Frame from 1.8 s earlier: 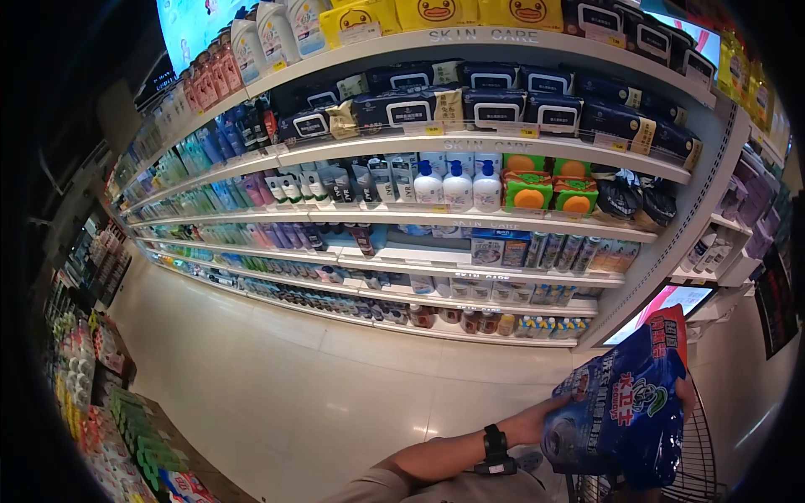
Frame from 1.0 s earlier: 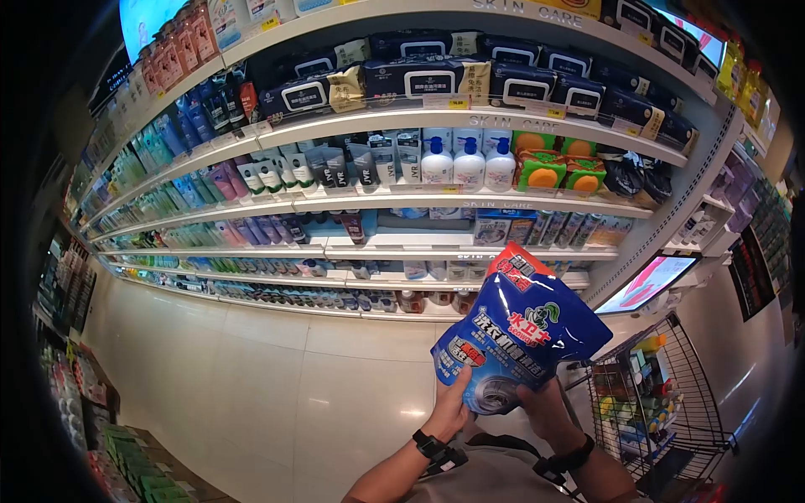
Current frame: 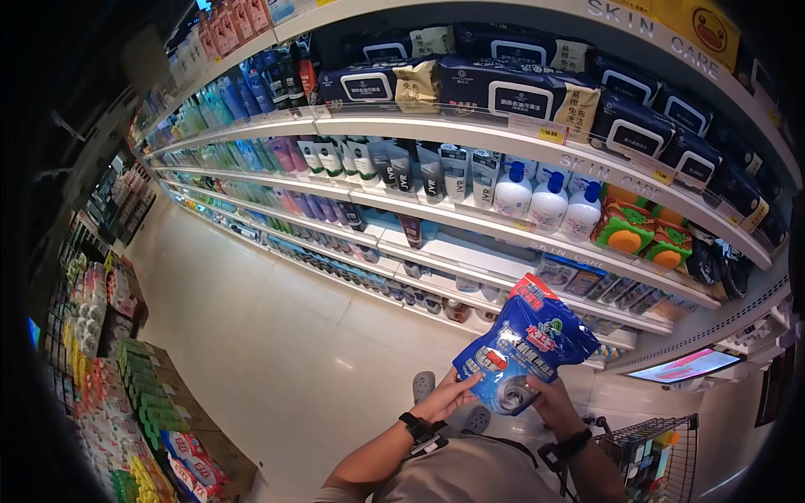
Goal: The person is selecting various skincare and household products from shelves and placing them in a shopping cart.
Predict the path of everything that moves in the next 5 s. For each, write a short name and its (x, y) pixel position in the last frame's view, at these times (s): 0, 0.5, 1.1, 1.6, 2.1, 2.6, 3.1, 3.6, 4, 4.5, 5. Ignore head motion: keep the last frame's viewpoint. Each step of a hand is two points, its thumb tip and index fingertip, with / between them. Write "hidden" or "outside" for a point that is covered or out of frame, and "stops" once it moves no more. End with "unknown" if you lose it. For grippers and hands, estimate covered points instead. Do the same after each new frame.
blue washing machine cleaner pouch: (522, 348) (459, 273) (443, 237) (457, 246) (452, 222) (616, 301) stops
left hand: (478, 371)/(476, 360) (430, 310)/(435, 313) (439, 249)/(442, 239) (451, 231)/(450, 229) (443, 223)/(444, 219) (381, 319)/(380, 317) (427, 321)/(435, 322) (484, 382)/(489, 383) (546, 403)/(550, 404) (615, 407)/(614, 409) (586, 415)/(586, 415)
right hand: (530, 376)/(529, 358) (473, 300)/(475, 290) (468, 244)/(470, 238) (486, 250)/(493, 249) (481, 244)/(489, 238) (516, 397)/(517, 400) (505, 464)/(505, 465) outside outside unknown

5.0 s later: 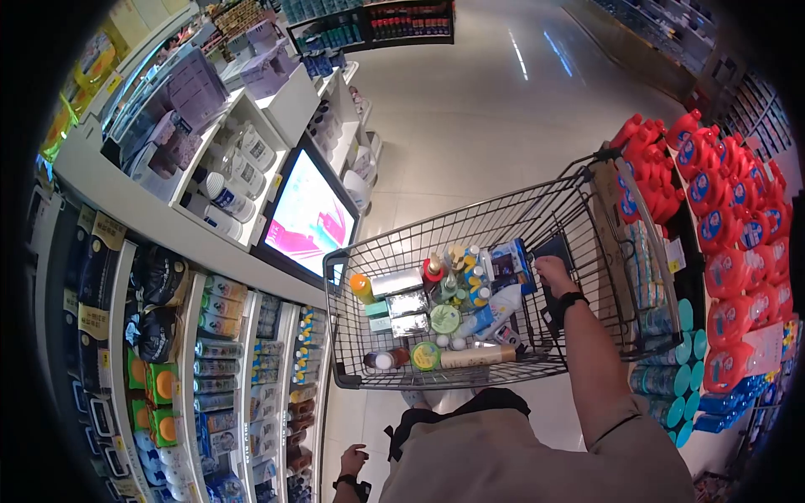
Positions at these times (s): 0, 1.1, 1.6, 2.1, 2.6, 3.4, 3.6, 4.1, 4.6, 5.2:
blue washing machine cleaner box: (509, 267) (538, 275) (528, 271) (529, 275) (513, 258) (500, 353) (482, 384) (406, 487) outside outside
left hand: (358, 446)/(361, 439) (440, 492)/(438, 482) (443, 502)/(441, 493) (427, 489)/(427, 477) (434, 403)/(437, 385) (467, 396)/(450, 362) (463, 424)/(443, 393) outside outside outside
right hand: (534, 257)/(533, 256) (533, 285)/(528, 291) (527, 290)/(531, 288) (530, 298)/(534, 287) (544, 254)/(553, 241) (521, 308)/(501, 303) (494, 367)/(477, 354) outside/(372, 481) outside outside

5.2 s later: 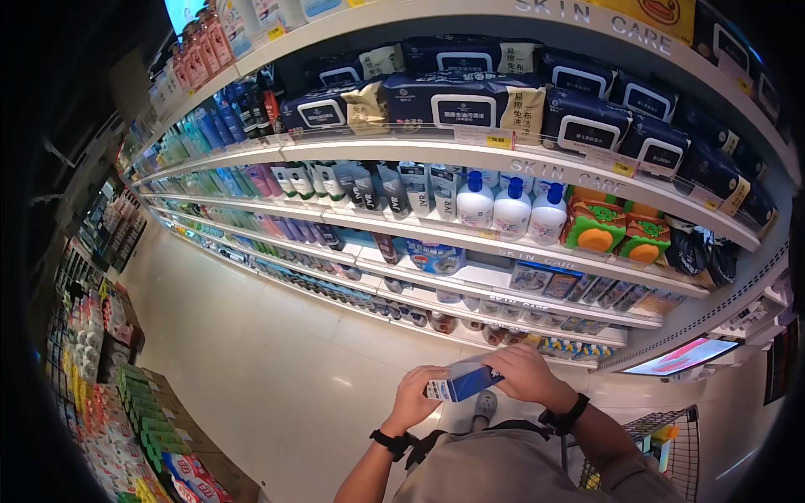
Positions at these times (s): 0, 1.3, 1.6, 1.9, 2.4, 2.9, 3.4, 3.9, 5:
blue washing machine cleaner pouch: (435, 257) (431, 248) (430, 248) (423, 244) (421, 246) (421, 246) (439, 231) stops
blue washing machine cleaner box: (465, 381) (471, 255) (476, 253) (481, 257) (482, 257) (478, 263) (487, 247) stops
left hand: (452, 396)/(452, 375) (435, 256)/(450, 245) (432, 254)/(435, 246) (414, 237)/(414, 244) (414, 237)/(418, 241) (411, 235)/(413, 237) (417, 261)/(423, 257) (447, 293)/(452, 292) (471, 362)/(477, 361)
right hand: (500, 382)/(492, 365) (496, 262)/(491, 246) (491, 254)/(486, 236) (490, 259)/(486, 242) (488, 255)/(487, 245) (491, 254)/(492, 253) (486, 245)/(486, 238) (530, 394)/(533, 393) (585, 453)/(586, 451)

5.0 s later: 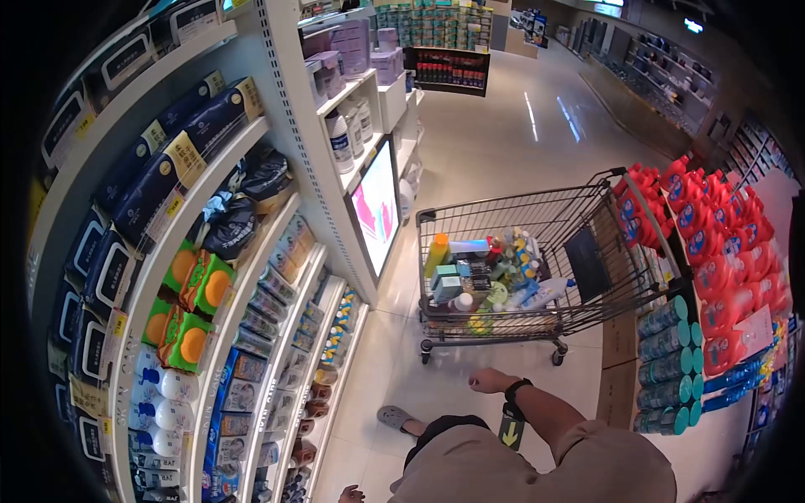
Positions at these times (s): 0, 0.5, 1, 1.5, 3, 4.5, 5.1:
white bottle with blue cap: (545, 293) (545, 293) (561, 288) (563, 307) (570, 313) (566, 310) (583, 271)
left hand: (355, 490)/(356, 483) outside (452, 458)/(450, 452) (507, 471)/(501, 468) (541, 486)/(535, 483) (543, 448)/(537, 443) (579, 316)/(576, 306)
right hand: (471, 383)/(470, 377) (579, 305)/(573, 308) (587, 259)/(587, 262) (587, 292)/(581, 284) (597, 299)/(592, 287) (576, 300)/(580, 302) (601, 249)/(607, 252)

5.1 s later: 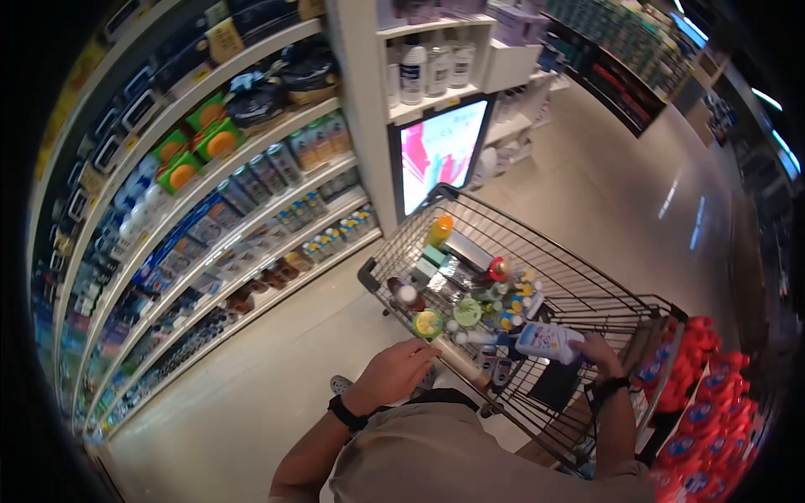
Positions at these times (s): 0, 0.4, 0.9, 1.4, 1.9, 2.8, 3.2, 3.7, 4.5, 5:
white bottle with blue cap: (550, 342) (570, 334) (378, 369) (255, 431) (182, 449) (131, 368) (167, 330) (183, 319) (177, 320) (176, 322)
left hand: (431, 367)/(441, 356) (519, 365)/(551, 319) (374, 427)/(412, 371) (281, 446)/(253, 398) (208, 451)/(196, 438) (150, 377)/(147, 369) (175, 422)/(165, 407) (226, 476)/(219, 465) (220, 468)/(216, 459) (219, 469)/(216, 461)
right hand: (571, 340)/(576, 349) (595, 339)/(587, 333) (470, 293)/(443, 289) (265, 364)/(268, 372) (193, 436)/(210, 435) (142, 372)/(143, 361) (186, 337)/(179, 323) (197, 322)/(196, 310) (185, 314)/(189, 311) (183, 317)/(187, 316)

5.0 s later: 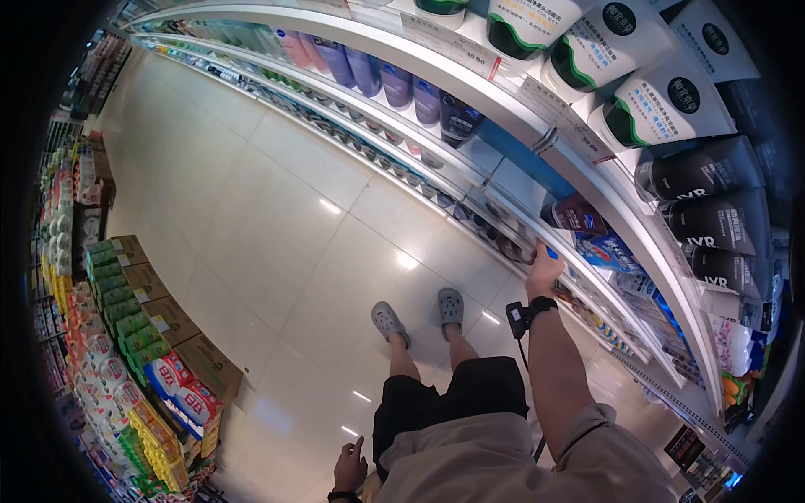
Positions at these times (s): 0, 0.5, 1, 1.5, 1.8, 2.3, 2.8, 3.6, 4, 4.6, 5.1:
white bottle with blue cap: (535, 243) (539, 244) (549, 254) (536, 244) (529, 243) (543, 249) (538, 251) (541, 251) (540, 243) (540, 243) hidden
left hand: (365, 457)/(362, 437) (367, 458)/(364, 438) (361, 458)/(360, 439) (360, 449)/(360, 430) (375, 380)/(380, 361) (520, 269)/(528, 247) (557, 262)/(558, 254) (549, 234)/(548, 230) (511, 260)/(514, 243) (331, 386)/(338, 381) (403, 389)/(411, 383)
right hand: (537, 233)/(539, 237) (546, 238)/(552, 240) (563, 248)/(567, 250) (544, 248)/(553, 252) (532, 260)/(546, 243) (548, 257)/(552, 256) (570, 265)/(565, 259) (578, 272)/(575, 270) (572, 295)/(571, 294) (538, 438)/(533, 439) (444, 480)/(452, 479)

